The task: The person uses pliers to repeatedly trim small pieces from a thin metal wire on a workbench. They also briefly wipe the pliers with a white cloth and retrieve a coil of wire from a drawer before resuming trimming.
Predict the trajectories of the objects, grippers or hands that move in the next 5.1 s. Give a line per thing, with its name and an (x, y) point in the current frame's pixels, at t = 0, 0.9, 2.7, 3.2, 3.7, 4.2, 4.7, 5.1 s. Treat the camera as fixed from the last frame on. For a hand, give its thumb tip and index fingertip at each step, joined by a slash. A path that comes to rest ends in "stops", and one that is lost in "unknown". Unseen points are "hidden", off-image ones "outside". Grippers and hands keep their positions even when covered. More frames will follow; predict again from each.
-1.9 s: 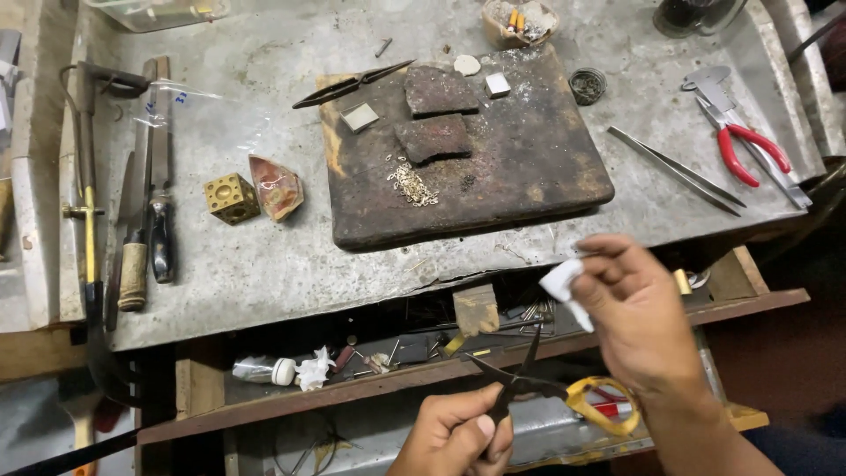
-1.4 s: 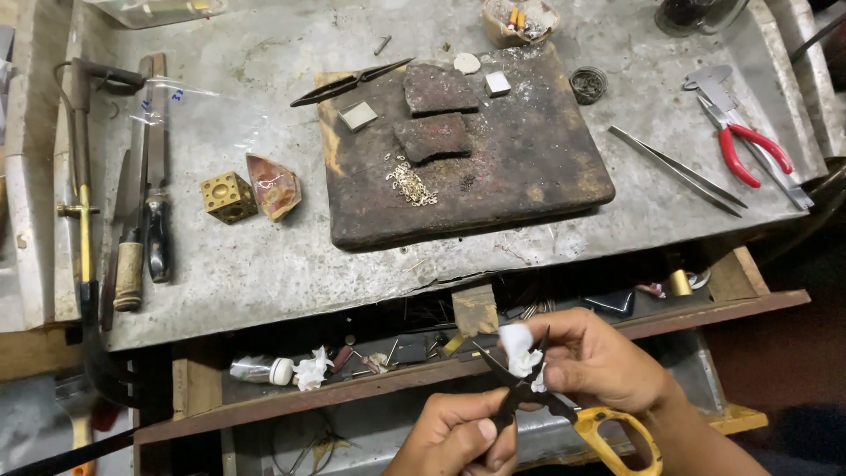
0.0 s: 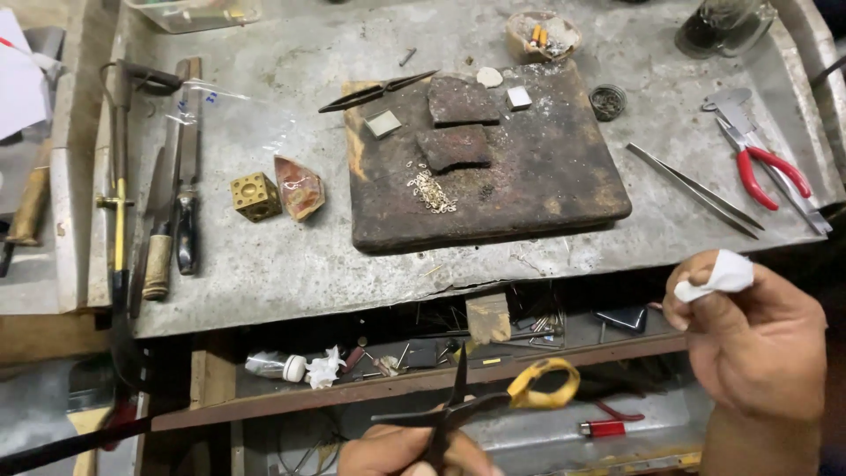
snips with yellow and red handles: (452, 415) (492, 360) hidden hidden (425, 407) (625, 367) (655, 332) (680, 304)
white cloth: (719, 275) (541, 358) hidden hidden hidden hidden hidden hidden
shallow brown wooden drawer: (476, 357) (476, 357) (476, 357) (476, 357) (476, 357) (476, 357) (500, 342) hidden
left hand: (449, 443)/(483, 432) (488, 397)/(479, 358) unknown
right hand: (705, 298)/(696, 276) (525, 407)/(517, 374) outside (791, 372)/(767, 366) (472, 423)/(473, 410) (566, 383)/(586, 368) unknown

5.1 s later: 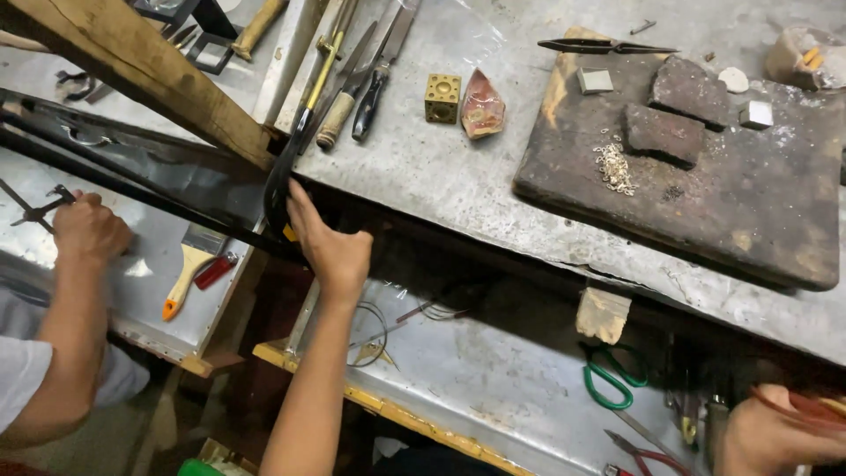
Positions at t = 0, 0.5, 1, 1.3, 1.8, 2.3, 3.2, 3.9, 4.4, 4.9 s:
snips with yellow and red handles: (820, 413) (825, 428) (746, 424) (746, 439) (631, 424) (531, 362) (517, 366) stops
thin curled metal strip: hidden hidden hidden (457, 280) (460, 247) (379, 204) (354, 228) (460, 310) stops
long thin metal strip: hidden hidden hidden hidden hidden hidden hidden (360, 292) (357, 273) (372, 308)
left hand: (356, 237)/(289, 182) (461, 325)/(446, 307) (432, 324)/(436, 328) (439, 306)/(441, 302) (418, 297)/(424, 294) (325, 279)/(328, 266) (329, 290)/(333, 280) (441, 353)/(429, 331) (386, 292)/(383, 301) (362, 251)/(359, 257)
right hand: (829, 421)/(816, 417) (748, 370)/(792, 401) (674, 365)/(694, 380) (655, 377)/(681, 387) (551, 398)/(567, 394) (494, 373)/(507, 357) (490, 379)/(499, 363) stops

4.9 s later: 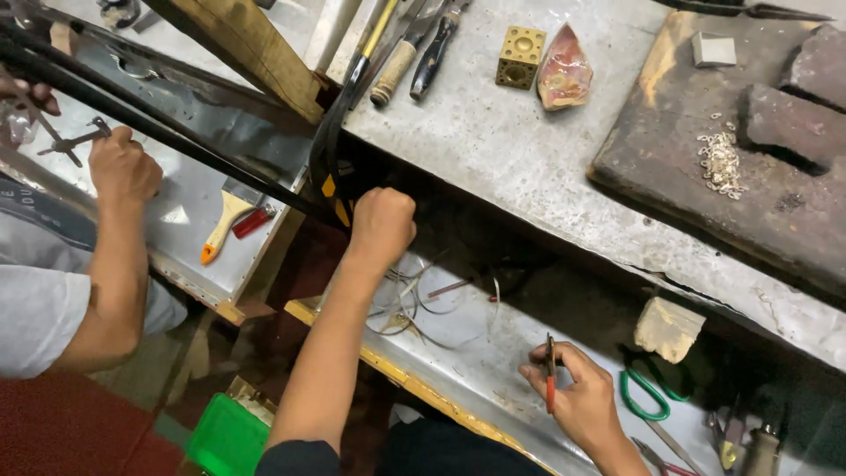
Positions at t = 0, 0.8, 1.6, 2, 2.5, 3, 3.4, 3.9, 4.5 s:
snips with yellow and red handles: (550, 366) (560, 399) (796, 395) outside outside outside outside (840, 270) (836, 272)
long thin metal strip: (404, 280) (514, 266) (606, 195) (656, 156) (685, 137) (726, 136) stops
left hand: (400, 220)/(397, 226) (494, 278)/(497, 263) outside outside outside outside outside outside outside
right hand: (524, 371)/(536, 359) (521, 404)/(540, 390) (758, 442)/(741, 419) outside/(825, 350) outside/(813, 322) outside/(814, 323) outside/(801, 325) (827, 312)/(796, 323) (804, 308)/(800, 344)

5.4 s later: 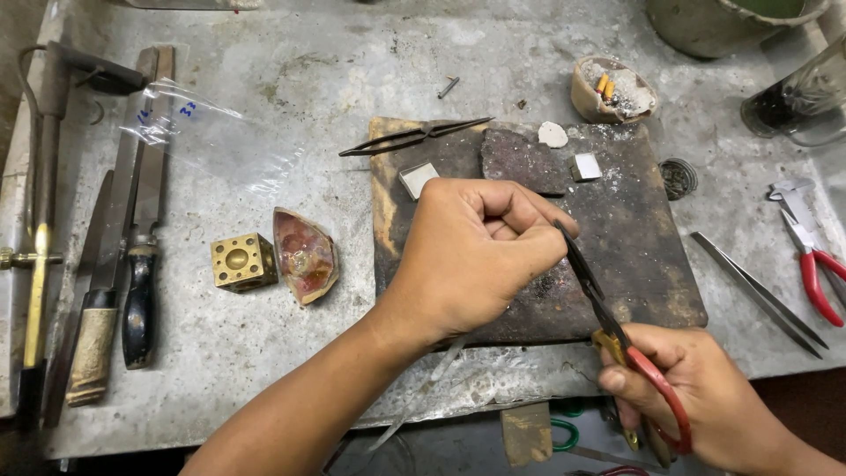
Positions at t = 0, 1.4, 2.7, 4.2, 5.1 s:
snips with yellow and red handles: (607, 320) (609, 321) (608, 320) (601, 291) (610, 292)
long thin metal strip: (447, 360) (445, 361) (446, 359) (431, 346) (429, 345)
left hand: (557, 239)/(551, 259) (557, 239)/(557, 256) (546, 244)/(531, 270) (526, 235)/(512, 243) (525, 213)/(521, 232)
right hand: (600, 375)/(621, 396) (606, 376)/(613, 386) (604, 380)/(616, 391) (615, 328)/(647, 383) (626, 333)/(650, 390)

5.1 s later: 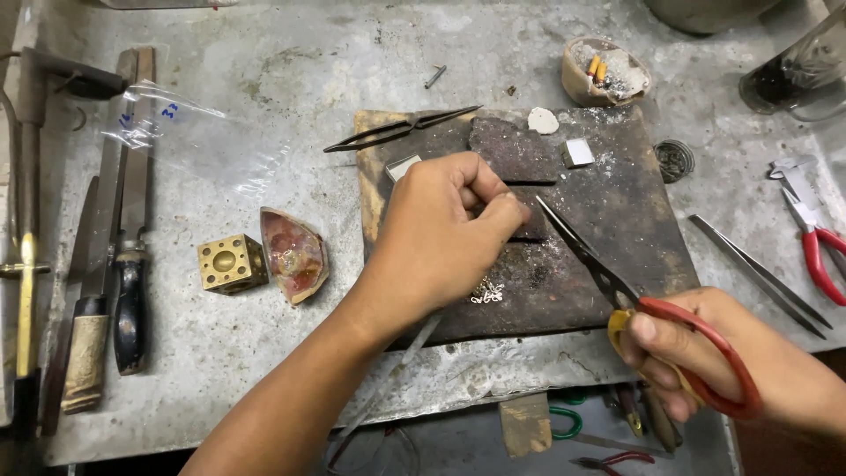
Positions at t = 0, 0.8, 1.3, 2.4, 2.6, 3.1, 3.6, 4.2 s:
snips with yellow and red handles: (605, 280) (625, 293) (625, 310) (614, 306) (608, 300) (597, 286) (632, 260) (637, 168)
long thin metal strip: (419, 341) (407, 363) (430, 365) (434, 367) (444, 356) (424, 348) (409, 351) (388, 418)
left hand: (513, 204)/(508, 223) (550, 216)/(566, 221) (552, 240)/(564, 260) (546, 235)/(553, 266) (531, 222)/(532, 257) (515, 233)/(504, 256) (528, 213)/(541, 220) (580, 345)/(606, 288)
right hand: (622, 322)/(648, 378) (633, 360)/(624, 361) (627, 378)/(620, 368) (596, 371)/(626, 378) (600, 356)/(629, 381) (604, 318)/(633, 371) (609, 325)/(636, 339) (560, 302)/(570, 271)

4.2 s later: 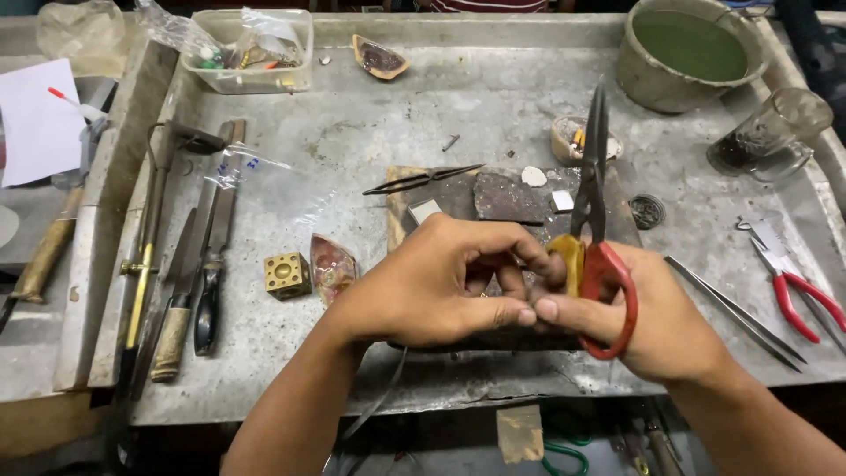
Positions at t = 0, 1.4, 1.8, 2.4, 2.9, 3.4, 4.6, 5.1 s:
snips with yellow and red handles: (590, 212) outside outside outside outside outside outside outside
long thin metal strip: (397, 370) outside outside outside outside outside stops
left hand: (534, 325)/(549, 283) outside outside outside outside outside outside outside
right hand: (536, 313)/(546, 291) outside outside outside outside outside outside outside

